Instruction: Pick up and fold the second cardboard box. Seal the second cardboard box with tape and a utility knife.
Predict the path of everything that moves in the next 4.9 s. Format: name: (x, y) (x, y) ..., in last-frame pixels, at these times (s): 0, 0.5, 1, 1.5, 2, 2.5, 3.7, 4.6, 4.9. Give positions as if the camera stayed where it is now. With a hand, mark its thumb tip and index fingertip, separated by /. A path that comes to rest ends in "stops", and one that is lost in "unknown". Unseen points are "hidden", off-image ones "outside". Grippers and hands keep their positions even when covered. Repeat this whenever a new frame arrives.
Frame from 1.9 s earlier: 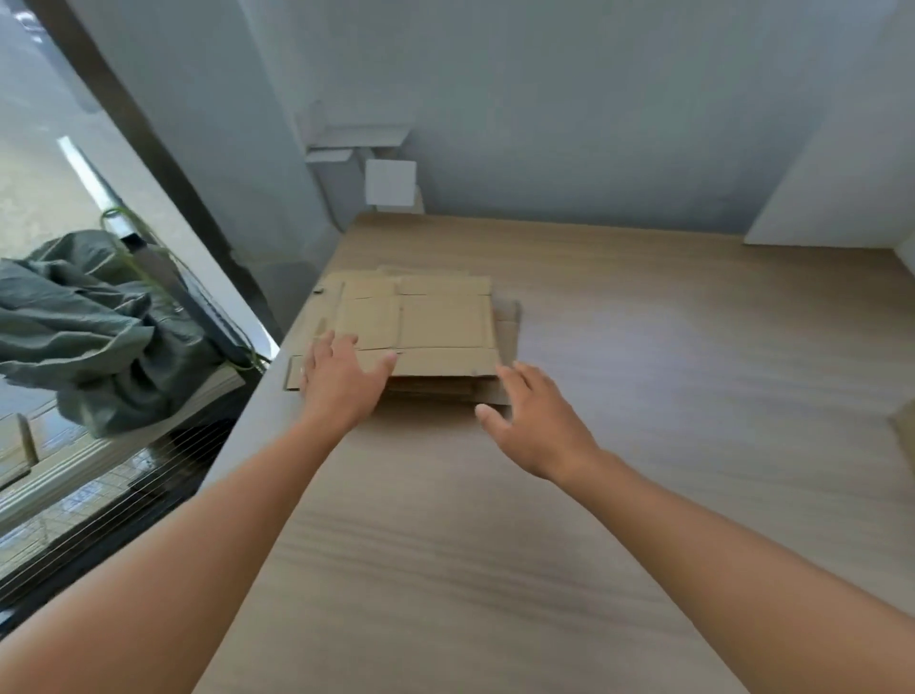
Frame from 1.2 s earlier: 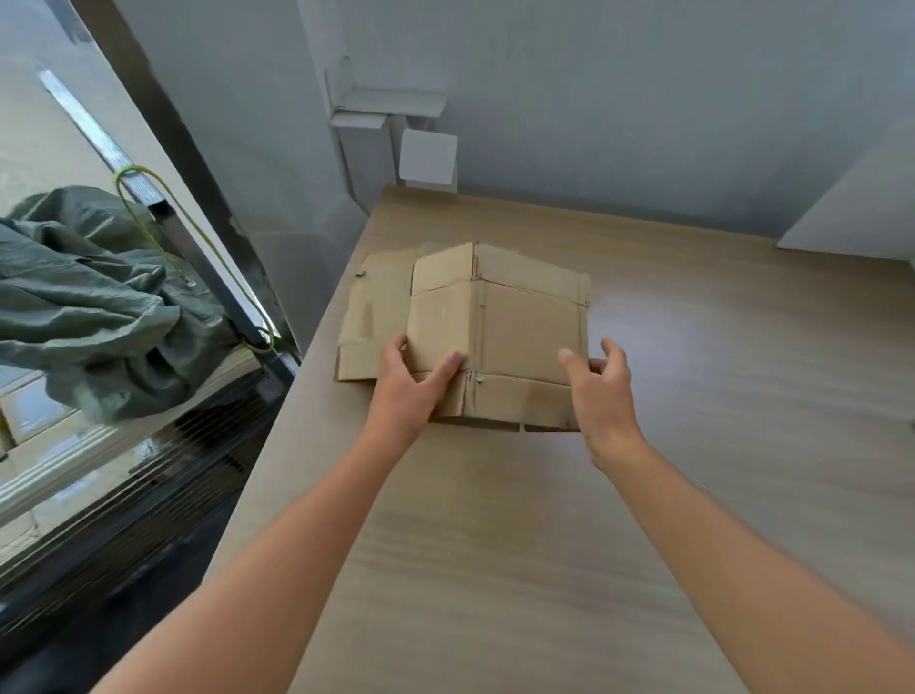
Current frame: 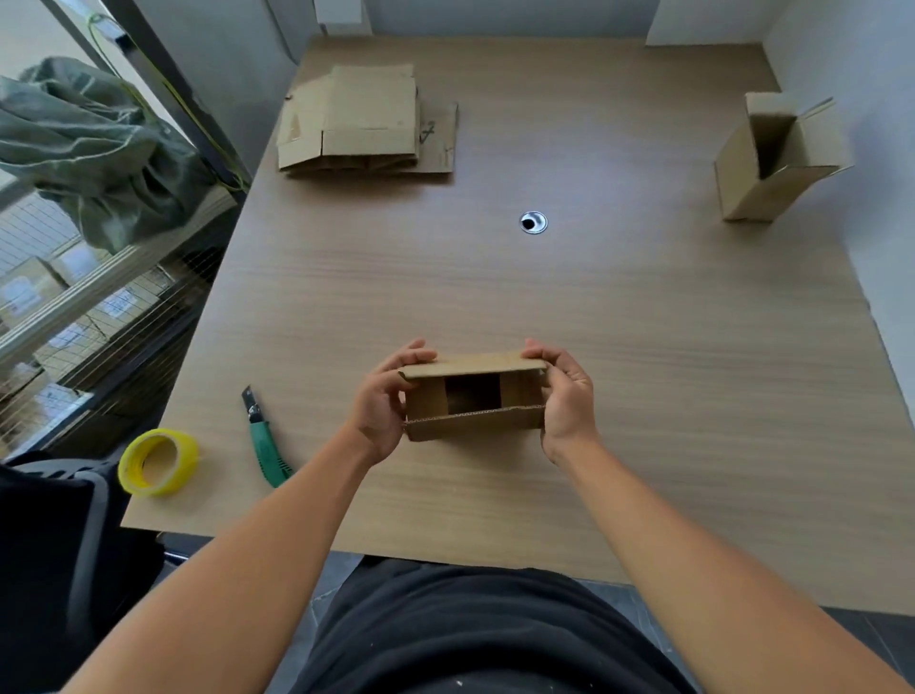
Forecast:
small brown cardboard box: (475, 396) (473, 396) (454, 392) (376, 394) (374, 397) (400, 395) stops
yellow tape roll: (159, 462) (159, 462) (159, 462) (146, 466) (204, 397) (320, 373) (315, 375) (320, 373) (332, 367)
left hand: (417, 384)/(439, 360) (434, 385)/(431, 358) (405, 377)/(406, 352) (186, 485)/(166, 480) (237, 422)/(241, 404) (336, 405)/(346, 378) (332, 408)/(340, 393) (351, 406)/(354, 379) (353, 410)/(340, 396)
right hand: (538, 378)/(523, 358) (503, 394)/(510, 372) (426, 423)/(434, 371) (350, 423)/(360, 374) (343, 424)/(359, 369) (363, 396)/(368, 394) (373, 379)/(371, 380) (368, 390)/(377, 397) (432, 405)/(437, 412)

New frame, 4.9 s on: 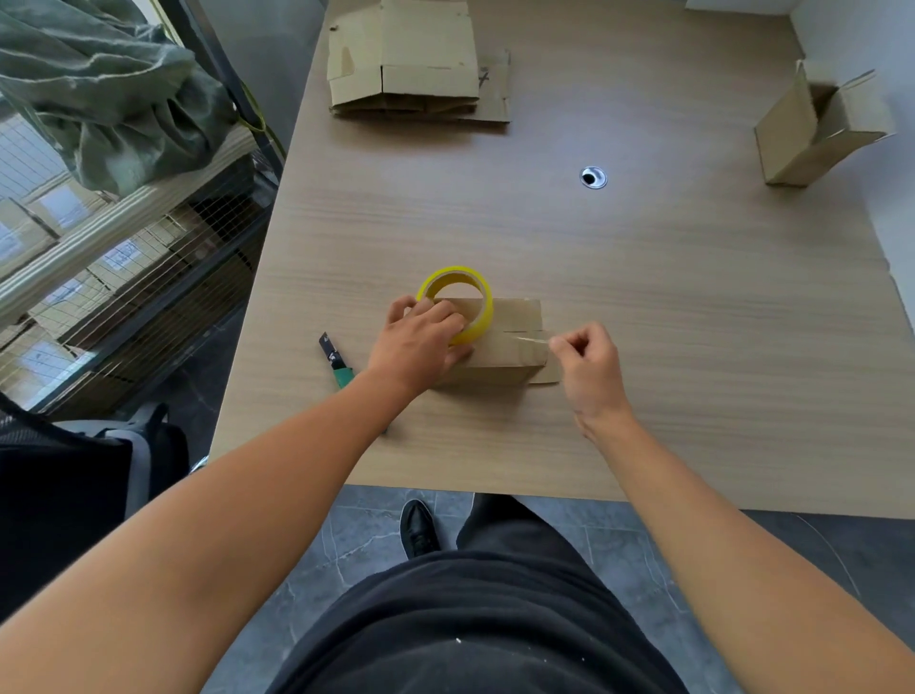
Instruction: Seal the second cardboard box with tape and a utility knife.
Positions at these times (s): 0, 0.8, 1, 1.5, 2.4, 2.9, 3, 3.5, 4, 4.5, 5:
small brown cardboard box: (493, 341) (493, 341) (493, 341) (493, 341) (468, 338) (468, 335) (469, 335) (472, 336) (477, 326) stops
yellow tape roll: (455, 303) (472, 304) (476, 305) (483, 302) (470, 304) (368, 318) (371, 317) (386, 311) (389, 297) (371, 310) (366, 316)
green utility knife: (345, 378) (345, 378) (345, 378) (345, 378) (345, 378) (345, 378) (345, 378) (345, 378) (345, 378) (353, 380) (456, 400)
left hand: (466, 349)/(451, 336) (471, 348)/(466, 323) (472, 349)/(467, 324) (475, 343)/(470, 324) (471, 303)/(458, 296) (423, 310)/(404, 299) (423, 313)/(405, 303) (417, 315)/(430, 281) (422, 305)/(437, 275) stops
right hand: (552, 342)/(564, 347) (549, 326)/(555, 337) (543, 329)/(542, 339) (572, 302)/(561, 315) (514, 312)/(519, 280) (508, 315)/(516, 281) (507, 316)/(515, 282) (514, 315)/(522, 285) (508, 301)/(535, 274) (351, 413)/(372, 382) (445, 407)/(454, 414)

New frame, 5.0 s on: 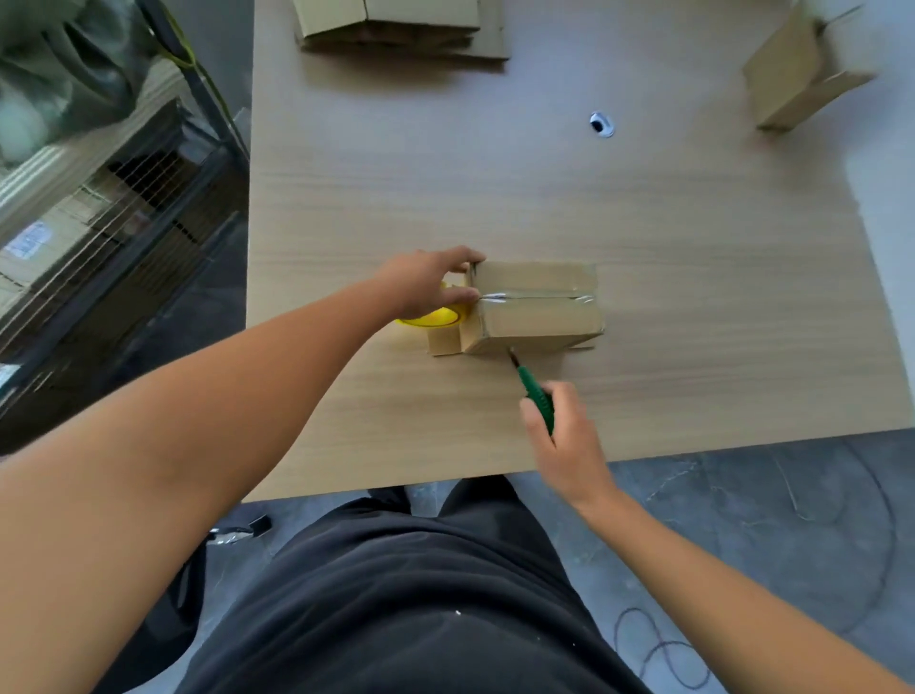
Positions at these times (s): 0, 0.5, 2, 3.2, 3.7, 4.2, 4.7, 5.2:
small brown cardboard box: (532, 306) (536, 296) (522, 290) (518, 293) (528, 300) stops
yellow tape roll: (430, 312) (444, 310) (407, 296) (526, 377) (623, 299) (626, 285) (600, 257) (610, 216)
green utility knife: (533, 391) (490, 308) (516, 304) (636, 260) (691, 202) (725, 160) (636, 167) (681, 137)
left hand: (475, 292)/(477, 256) (453, 295)/(452, 289) (428, 270)/(442, 277) (533, 334)/(561, 345) (633, 255)/(657, 252) (633, 242)/(650, 244) (616, 205)/(645, 195) (615, 197)/(610, 169)
right hand: (525, 400)/(530, 404) (493, 324)/(504, 337) (490, 333)/(524, 290) (615, 312)/(607, 285) (661, 256)/(661, 257) (695, 204)/(689, 218) (619, 207)/(619, 217) (636, 171)/(643, 173)

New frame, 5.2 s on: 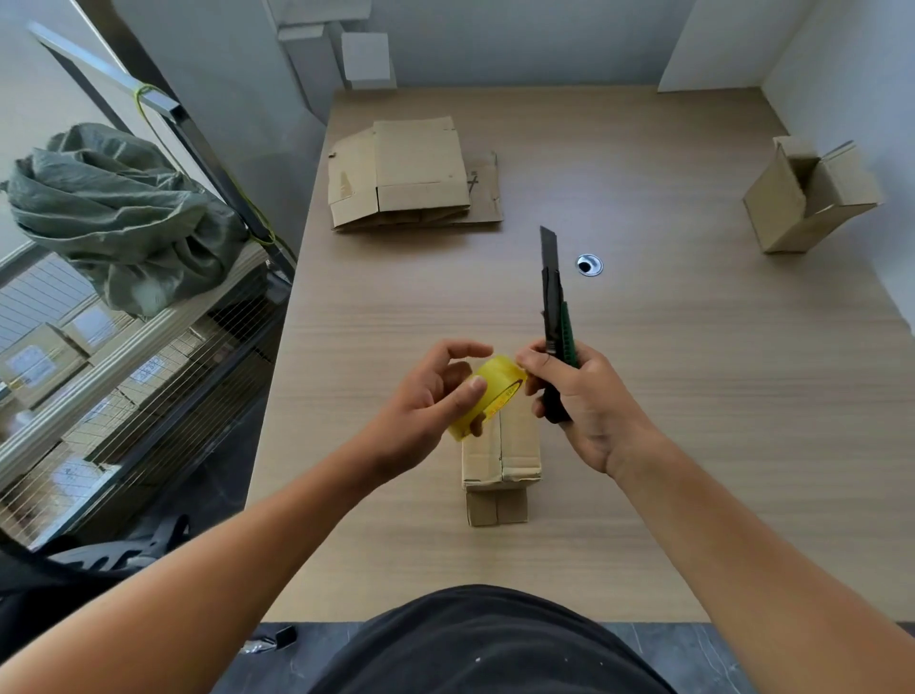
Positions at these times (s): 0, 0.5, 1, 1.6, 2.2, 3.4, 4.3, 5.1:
small brown cardboard box: (502, 441) (502, 441) (502, 441) (502, 441) (492, 432) (485, 430) (503, 442) (503, 442)
yellow tape roll: (485, 395) (413, 386) (413, 381) (426, 401) (431, 400) (412, 382) (525, 541) (455, 580)
green utility knife: (555, 323) (617, 294) (572, 337) (551, 364) (475, 384) (447, 412) (563, 501) (655, 464)
left hand: (481, 381)/(488, 353) (457, 349)/(452, 351) (455, 359)/(447, 366) (458, 371)/(452, 381) (444, 380)/(446, 371) (421, 381)/(419, 385) (520, 526)/(540, 504) (489, 536)/(483, 511)
right hand: (515, 352)/(523, 353) (567, 321)/(581, 327) (542, 356)/(549, 358) (530, 369)/(533, 382) (471, 397)/(485, 416) (449, 419)/(476, 429) (539, 540)/(547, 536) (598, 484)/(601, 500)

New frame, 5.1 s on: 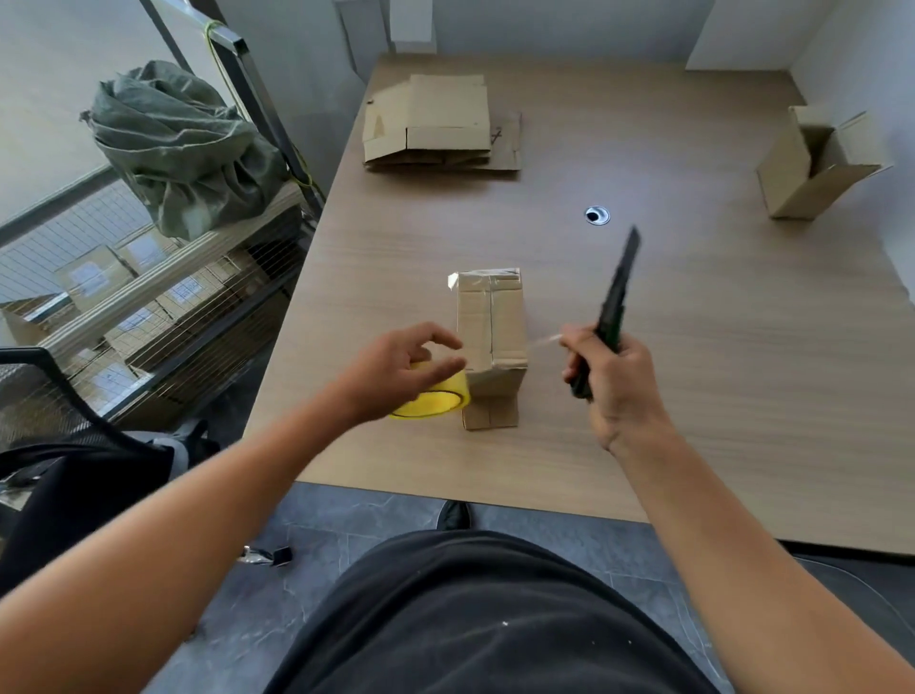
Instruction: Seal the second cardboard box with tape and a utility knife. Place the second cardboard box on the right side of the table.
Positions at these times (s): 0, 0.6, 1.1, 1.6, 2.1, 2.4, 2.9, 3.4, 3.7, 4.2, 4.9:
small brown cardboard box: (492, 336) (492, 336) (492, 336) (501, 318) (504, 320) (504, 319) (509, 322) (509, 322) (509, 322) (509, 322) (507, 332)
yellow tape roll: (429, 396) (403, 382) (438, 387) (436, 371) (420, 356) (383, 381) (248, 440) (265, 404) stops
green utility knife: (610, 313) (556, 353) (523, 329) (486, 371) (480, 388) (493, 367) (410, 406) (365, 379) (361, 389) (369, 384) (369, 384)
left hand: (461, 358)/(460, 350) (446, 363)/(440, 367) (475, 357)/(468, 364) (441, 361)/(442, 354) (434, 353)/(433, 357) (392, 377)/(391, 381) (302, 434)/(302, 444) (310, 409)/(310, 412) (308, 417)/(314, 399) (318, 394)/(306, 370) (493, 268)/(497, 262)
right hand: (561, 334)/(561, 344) (528, 362)/(531, 372) (513, 338)/(526, 352) (483, 368)/(497, 390) (478, 388)/(501, 419) (485, 372)/(489, 396) (410, 419)/(428, 432) (361, 398)/(378, 395) (361, 412)/(380, 394) (359, 379)/(379, 354) (516, 273)/(516, 255)

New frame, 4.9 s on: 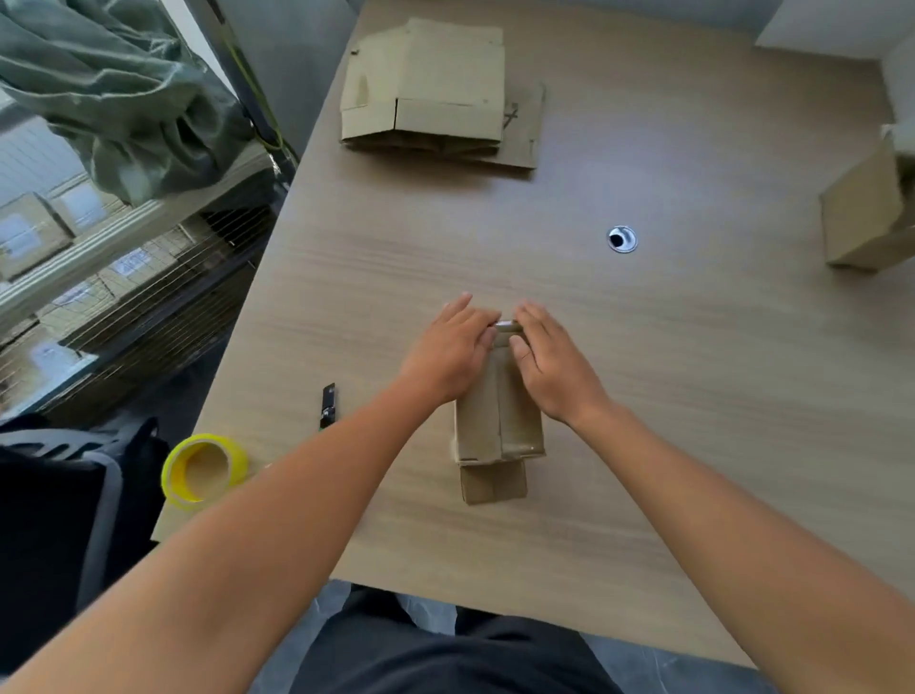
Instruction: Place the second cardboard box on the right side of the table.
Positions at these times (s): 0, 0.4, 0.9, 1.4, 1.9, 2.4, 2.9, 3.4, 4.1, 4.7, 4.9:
small brown cardboard box: (497, 401) (497, 397) (498, 398) (493, 396) (503, 395) (547, 359) (483, 421) (504, 415) (632, 390) outside outside
left hand: (488, 327)/(494, 313) (488, 318)/(492, 325) (474, 415)/(447, 375) (459, 395)/(438, 376) (493, 336)/(474, 328) (491, 326)/(478, 323) (476, 370)/(418, 375) (446, 372)/(430, 355) (585, 398)/(592, 399) outside/(906, 311) outside/(892, 266)
right hand: (516, 338)/(518, 309) (519, 329)/(499, 331) (527, 439)/(542, 399) (526, 423)/(555, 405) (554, 412)/(592, 402) (628, 386)/(650, 380) (541, 458)/(551, 454) (590, 445)/(599, 400) (667, 433)/(720, 401) outside outside

